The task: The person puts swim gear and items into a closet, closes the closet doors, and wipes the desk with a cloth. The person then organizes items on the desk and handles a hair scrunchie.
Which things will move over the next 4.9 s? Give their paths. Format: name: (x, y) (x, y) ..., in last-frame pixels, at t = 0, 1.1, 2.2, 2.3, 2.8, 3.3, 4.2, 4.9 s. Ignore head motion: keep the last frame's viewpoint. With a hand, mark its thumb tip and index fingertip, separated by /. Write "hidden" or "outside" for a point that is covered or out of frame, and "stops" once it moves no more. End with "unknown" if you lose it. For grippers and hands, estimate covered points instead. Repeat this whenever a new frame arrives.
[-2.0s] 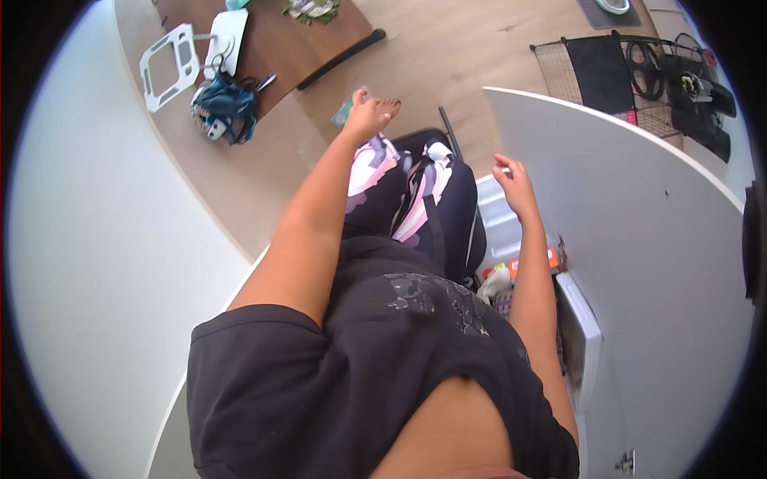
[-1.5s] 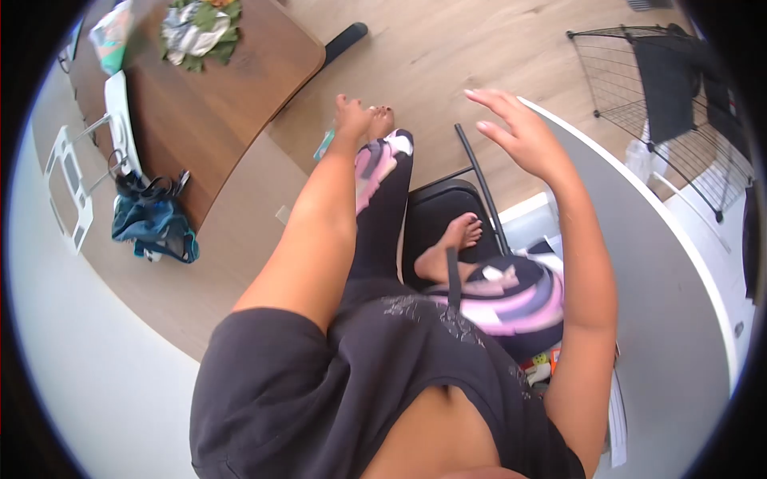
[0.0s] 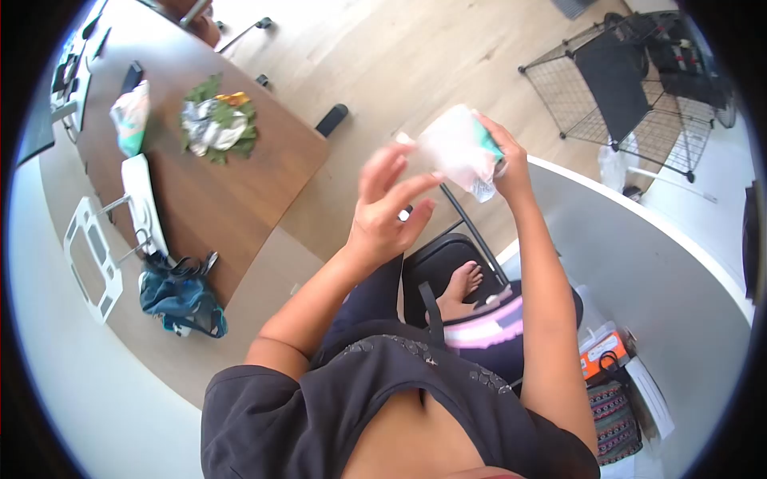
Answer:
green and white plastic packet: (461, 150) (215, 222) (230, 340) (229, 337) (242, 309) (240, 280) (180, 293) (656, 375)
dark teal swim cap: (177, 293) (177, 293) (170, 286) (168, 285) (167, 267) (166, 261) (169, 219) (602, 454)
bunch of blue and black swim goggles: (206, 325) (206, 325) (206, 325) (206, 325) (206, 325) (181, 307) (104, 341) (661, 438)
left hand: (431, 199)/(432, 170) (110, 344)/(132, 319) (191, 407)/(183, 379) (192, 407)/(183, 379) (191, 374)/(187, 359) (195, 336)/(190, 332) (117, 423)/(95, 385) (663, 472)/(676, 447)
right hand: (469, 150)/(469, 116) (180, 342)/(153, 299) (176, 343)/(150, 284) (178, 341)/(146, 290) (155, 306)/(135, 278) (150, 307)/(134, 267) (130, 326)/(109, 254) outside

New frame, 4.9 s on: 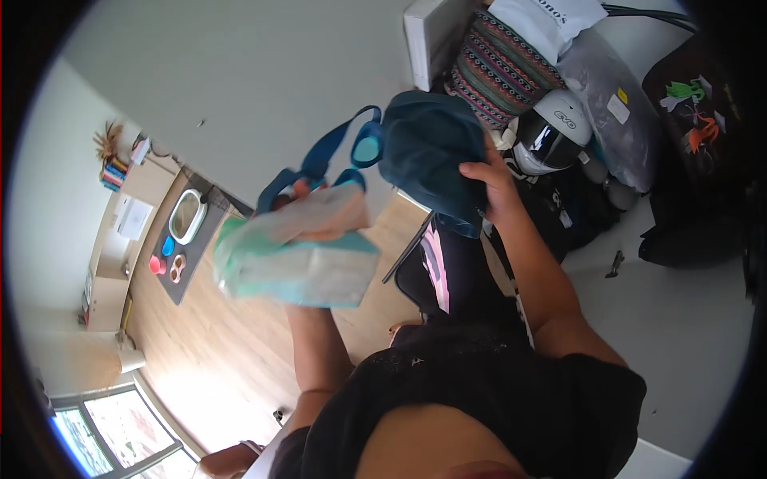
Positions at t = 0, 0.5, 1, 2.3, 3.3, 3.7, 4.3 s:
green and white plastic packet: (297, 254) (512, 35) hidden hidden hidden hidden hidden
dark teal swim cap: (434, 153) (516, 36) hidden hidden hidden hidden hidden
bunch of blue and black swim goggles: (339, 156) (454, 84) outside hidden hidden hidden hidden
left hand: (300, 205)/(299, 186) (502, 11)/(508, 17) unknown
right hand: (464, 169)/(460, 123) (521, 67)/(488, 43) unknown

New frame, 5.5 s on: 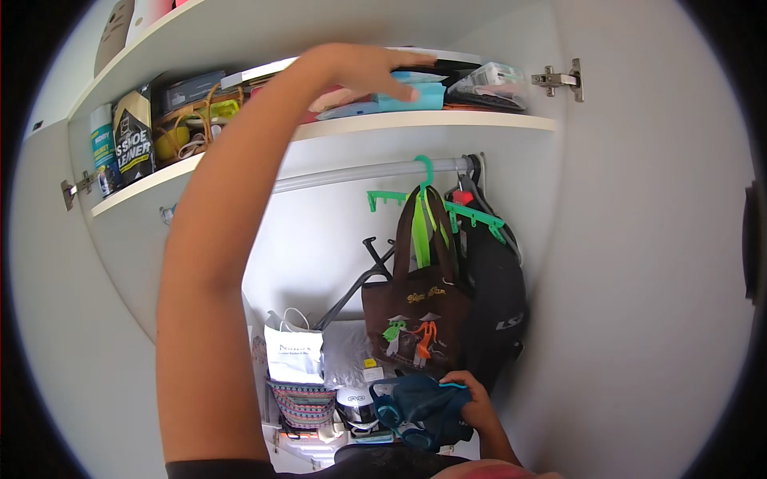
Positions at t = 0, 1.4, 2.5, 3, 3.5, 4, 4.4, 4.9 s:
dark teal swim cap: (431, 405) (364, 337) (259, 317) (287, 327) (248, 344) (243, 357) (239, 359) (208, 310)
bunch of blue and black swim goggles: (401, 423) (341, 381) (220, 354) (198, 369) (220, 379) (196, 369) (197, 378) (248, 376)
left hand: (409, 93)/(421, 61) (290, 338)/(321, 275) (180, 277)/(191, 288) (190, 314)/(181, 307) (222, 324)/(234, 320) (223, 319)/(223, 327) (206, 330)/(212, 331) (198, 293)/(210, 278)
right hand: (448, 401)/(443, 381) (391, 316)/(382, 289) (293, 314)/(288, 303) (284, 286)/(280, 275) (231, 315)/(221, 298) (249, 331)/(256, 327) (215, 301)/(221, 312) (163, 265)/(164, 252)

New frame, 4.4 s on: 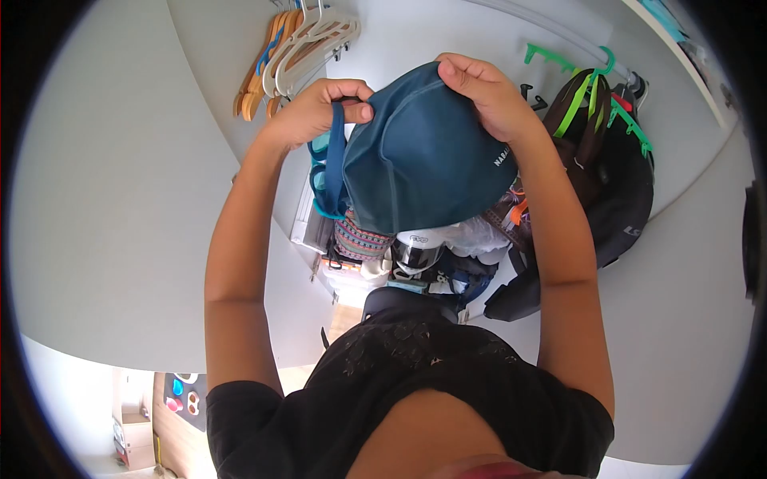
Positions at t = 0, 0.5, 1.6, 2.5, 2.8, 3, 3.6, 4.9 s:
dark teal swim cap: (425, 153) (407, 74) outside outside outside outside outside hidden
bunch of blue and black swim goggles: (326, 174) (408, 180) (334, 202) (329, 192) (335, 189) (341, 191) (371, 170) (458, 90)
left hand: (376, 104)/(376, 110) (378, 53)/(393, 43) (289, 116)/(361, 134) (295, 125)/(352, 139) (308, 120)/(360, 137) (316, 118)/(367, 137) (362, 86)/(404, 114) (465, 37)/(476, 5)
right hand: (441, 63)/(428, 83) outside unknown

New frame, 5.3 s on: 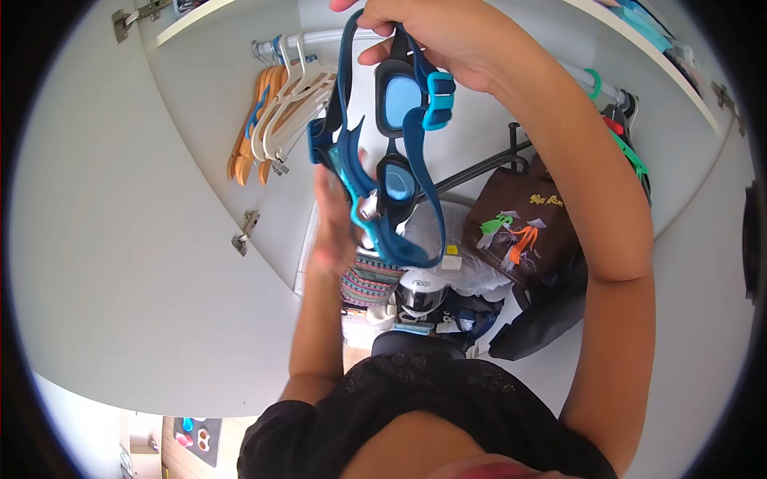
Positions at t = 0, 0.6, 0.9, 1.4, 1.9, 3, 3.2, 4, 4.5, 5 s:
bunch of blue and black swim goggles: (386, 156) (265, 52) outside outside outside hidden hidden hidden hidden hidden
left hand: (326, 250)/(325, 144) (188, 136)/(236, 97) unknown
right hand: (369, 18)/(346, 11) outside unknown

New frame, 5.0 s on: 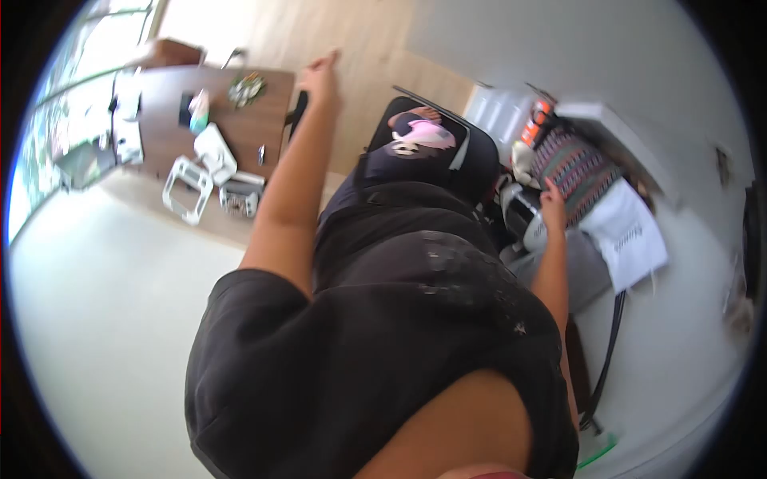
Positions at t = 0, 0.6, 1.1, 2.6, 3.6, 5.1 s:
black folding chair: (443, 138) (443, 138) (443, 138) (443, 138) (450, 159) (370, 96)
right hand: (537, 196)/(543, 179) (503, 222)/(507, 214) (477, 230)/(478, 227) (428, 155)/(431, 161) (499, 175)/(495, 188) (409, 74)/(402, 98)

